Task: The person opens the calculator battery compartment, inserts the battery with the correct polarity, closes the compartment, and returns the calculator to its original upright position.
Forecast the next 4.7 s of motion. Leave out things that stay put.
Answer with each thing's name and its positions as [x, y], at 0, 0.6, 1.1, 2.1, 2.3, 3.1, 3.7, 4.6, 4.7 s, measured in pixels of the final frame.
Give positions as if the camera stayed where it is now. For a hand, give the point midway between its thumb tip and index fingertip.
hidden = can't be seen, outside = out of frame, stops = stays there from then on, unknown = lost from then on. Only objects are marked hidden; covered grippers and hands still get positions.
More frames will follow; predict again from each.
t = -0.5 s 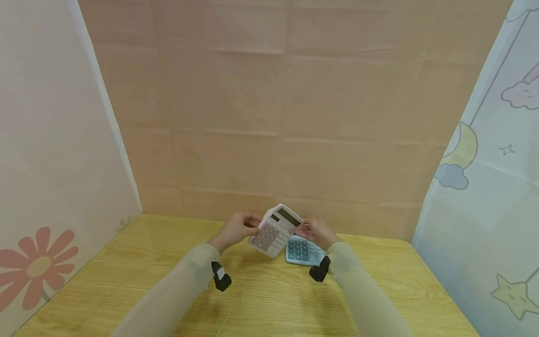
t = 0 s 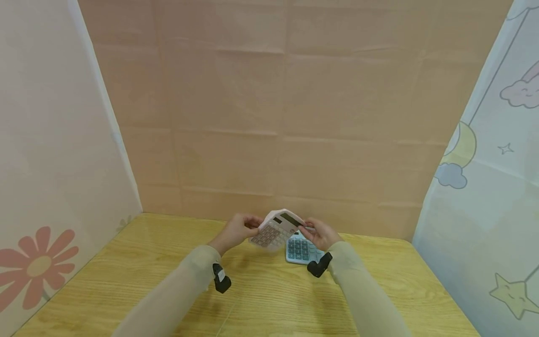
pink calculator: [276, 230] [278, 231] [279, 230] [278, 230] [278, 230] [276, 231] [281, 236] [287, 252] [290, 257]
pink battery cover: hidden hidden hidden hidden hidden hidden [294, 232] [299, 248] [302, 253]
left hand: [266, 230] [270, 231] [268, 231] [263, 231] [260, 231] [255, 236] [260, 242] [267, 253] [269, 257]
right hand: [308, 223] [312, 224] [313, 224] [312, 225] [312, 225] [308, 227] [310, 230] [319, 244] [321, 248]

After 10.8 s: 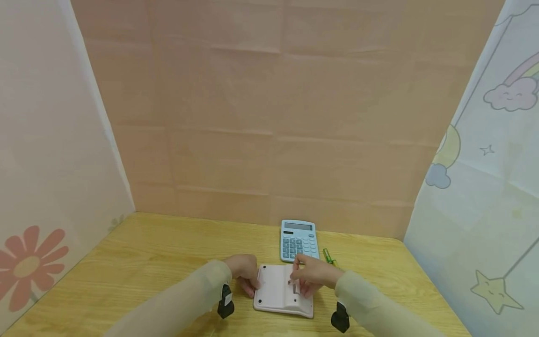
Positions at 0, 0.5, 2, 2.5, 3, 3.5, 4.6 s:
pink battery cover: [296, 286] [297, 280] [322, 270] [328, 279] [327, 283] stops
right hand: [296, 280] [301, 288] [327, 275] [333, 287] [333, 292] [330, 293] [336, 260]

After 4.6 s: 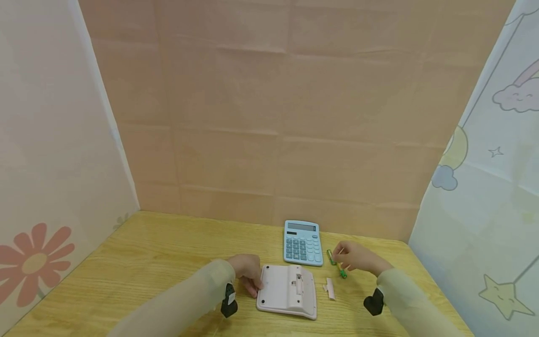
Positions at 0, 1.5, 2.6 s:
right hand: [339, 262] [344, 273] [337, 267]

